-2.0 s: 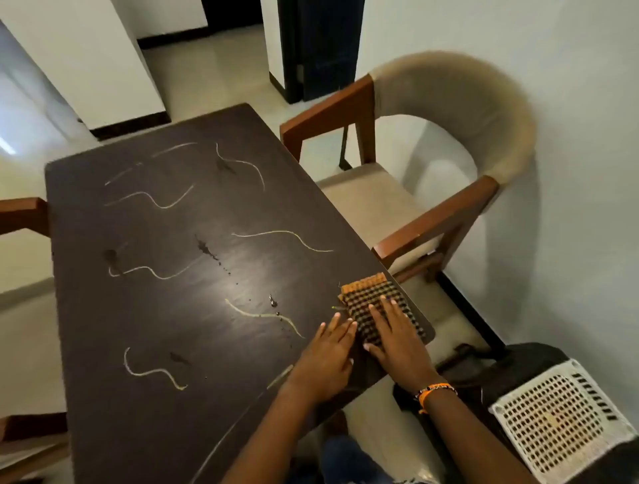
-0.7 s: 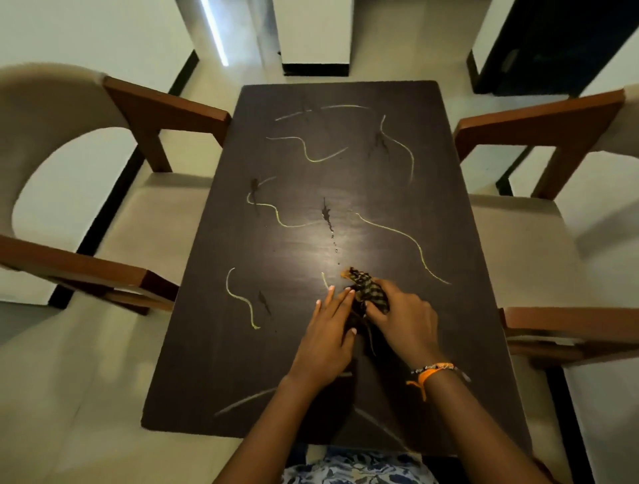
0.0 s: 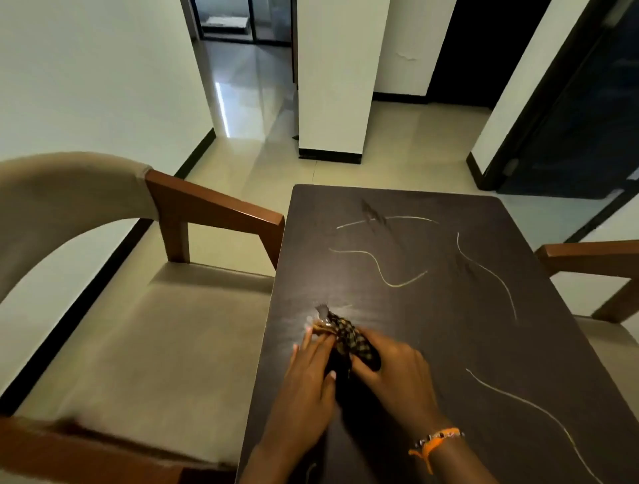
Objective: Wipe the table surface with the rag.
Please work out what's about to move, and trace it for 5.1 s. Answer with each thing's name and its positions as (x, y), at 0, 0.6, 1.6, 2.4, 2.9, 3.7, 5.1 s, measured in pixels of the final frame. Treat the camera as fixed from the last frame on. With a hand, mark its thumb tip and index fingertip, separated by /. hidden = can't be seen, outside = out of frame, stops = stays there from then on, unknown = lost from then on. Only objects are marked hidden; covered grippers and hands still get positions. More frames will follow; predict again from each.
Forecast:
checkered rag with orange edge: (347, 339) (322, 244) (320, 218) (311, 199) (358, 193) (318, 202) (485, 222)
left hand: (331, 364)/(335, 323) (298, 269)/(295, 241) (320, 273)/(297, 237) (325, 260)/(304, 225) (325, 258)/(302, 221) (326, 257)/(303, 221) (418, 259)/(401, 229)
right hand: (349, 356)/(348, 323) (300, 252)/(306, 231) (305, 222)/(303, 206) (295, 202)/(293, 188) (338, 190)/(343, 180) (307, 212)/(300, 199) (469, 219)/(473, 207)

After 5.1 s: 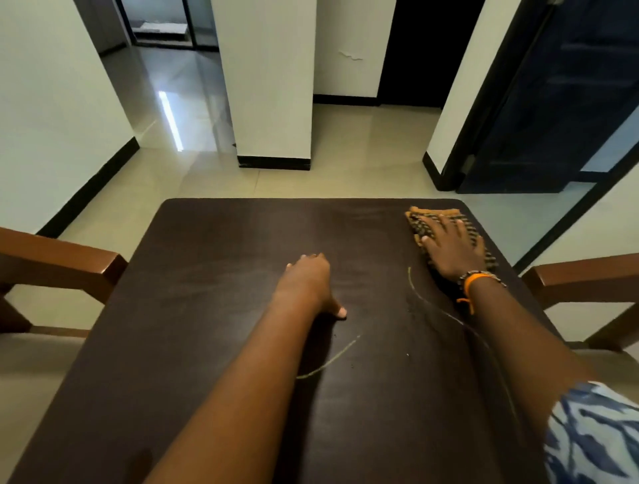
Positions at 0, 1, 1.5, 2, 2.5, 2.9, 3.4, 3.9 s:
checkered rag with orange edge: (447, 237) (441, 212) (368, 230) (489, 246) (355, 261) (508, 279) (384, 298) (531, 307)
left hand: (347, 314)/(321, 260) (345, 316)/(324, 250) (343, 318)/(323, 253) (343, 319)/(322, 252) (348, 312)/(322, 266) (370, 393)/(339, 293) (375, 387)/(352, 293) (374, 390)/(340, 290)
right hand: (425, 235)/(428, 215) (417, 205)/(423, 190) (342, 233)/(340, 212) (465, 243)/(469, 224) (330, 276)/(321, 248) (482, 276)/(481, 252) (354, 307)/(351, 275) (498, 304)/(499, 274)

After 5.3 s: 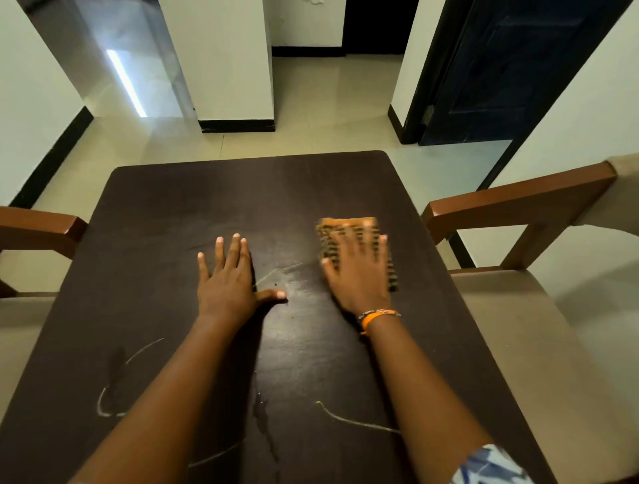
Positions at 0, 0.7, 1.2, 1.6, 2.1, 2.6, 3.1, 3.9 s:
checkered rag with orange edge: (355, 253) (152, 278) (295, 247) (98, 271) (226, 238) (115, 222) (84, 255) (85, 295)
left hand: (289, 290)/(242, 234) (114, 343)/(80, 278) (95, 311)/(86, 294) (42, 322)/(52, 300) (43, 328)/(56, 313) (46, 332)/(60, 316) (40, 339)/(50, 322) (46, 338)/(51, 327)
right hand: (325, 257)/(335, 226) (108, 293)/(126, 254) (265, 248)/(280, 220) (57, 288)/(68, 250) (197, 236)/(210, 211) (78, 228)/(89, 203) (42, 279)/(53, 248) (39, 317)/(52, 290)

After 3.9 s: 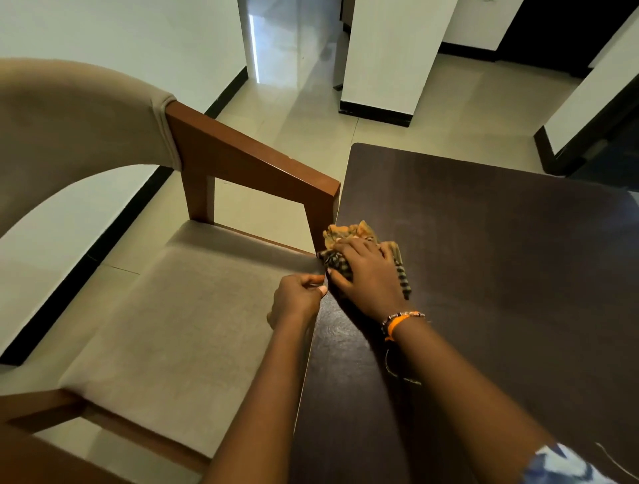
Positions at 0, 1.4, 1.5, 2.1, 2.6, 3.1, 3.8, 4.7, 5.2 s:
checkered rag with orange edge: (363, 259) (493, 301) (442, 293) (546, 320) (479, 310) outside (619, 341) outside outside
left hand: (327, 286)/(324, 276) (330, 317)/(326, 290) (329, 318)/(324, 287) (433, 339)/(418, 292) (457, 367)/(451, 310) (582, 411)/(547, 326) (561, 410)/(543, 326) (596, 473)/(565, 364) (578, 473)/(562, 368)
right hand: (328, 267)/(332, 245) (458, 283)/(470, 266) (407, 282)/(416, 260) (510, 312)/(516, 289) (447, 306)/(455, 275) outside (580, 338)/(581, 306) (622, 403)/(611, 355) (636, 404)/outside

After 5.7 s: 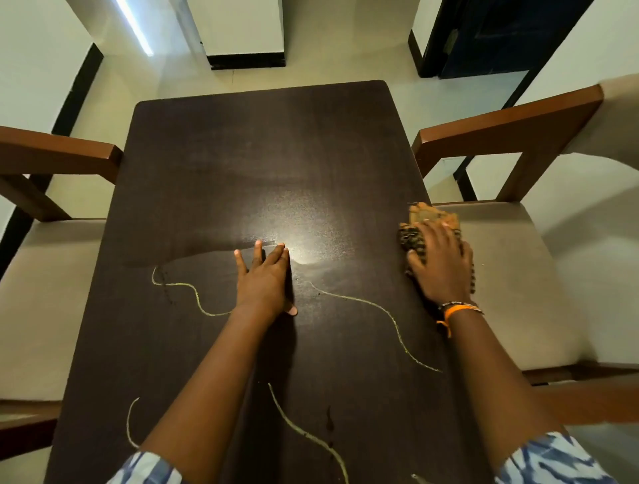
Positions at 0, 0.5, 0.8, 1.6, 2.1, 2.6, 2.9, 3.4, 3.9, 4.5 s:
checkered rag with orange edge: (436, 245) (294, 259) (267, 260) (161, 273) (273, 255) (115, 267) (235, 236) (131, 246) (158, 301) (105, 335)
left hand: (296, 306)/(284, 240) (271, 308)/(234, 255) (203, 328)/(159, 271) (150, 344)/(106, 297) (120, 337)/(82, 293) (75, 340)/(74, 308) (81, 342)/(84, 311) (73, 344)/(82, 314) (77, 384)/(77, 344) (84, 406)/(79, 355)
right hand: (409, 251)/(419, 221) (263, 270)/(270, 236) (241, 280)/(241, 240) (133, 295)/(136, 257) (248, 260)/(263, 232) (90, 289)/(91, 253) (213, 244)/(226, 216) (105, 265)/(110, 232) (130, 331)/(142, 292) (69, 359)/(83, 319)

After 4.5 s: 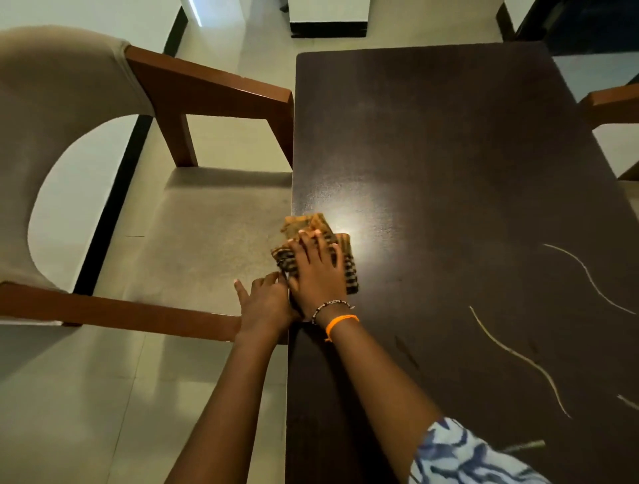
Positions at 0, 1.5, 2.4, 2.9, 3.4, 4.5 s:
checkered rag with orange edge: (315, 253) (610, 267) (631, 250) (612, 190) (533, 235) (625, 279)
left hand: (308, 308)/(291, 268) (430, 319)/(423, 261) (562, 322)/(530, 254) (559, 325)/(530, 255) (559, 327)/(519, 258) (545, 334)/(513, 261)
right hand: (289, 269)/(293, 238) (576, 268)/(599, 243) (601, 257)/(616, 229) (590, 194)/(598, 168) (515, 249)/(506, 221) (600, 302)/(594, 269)

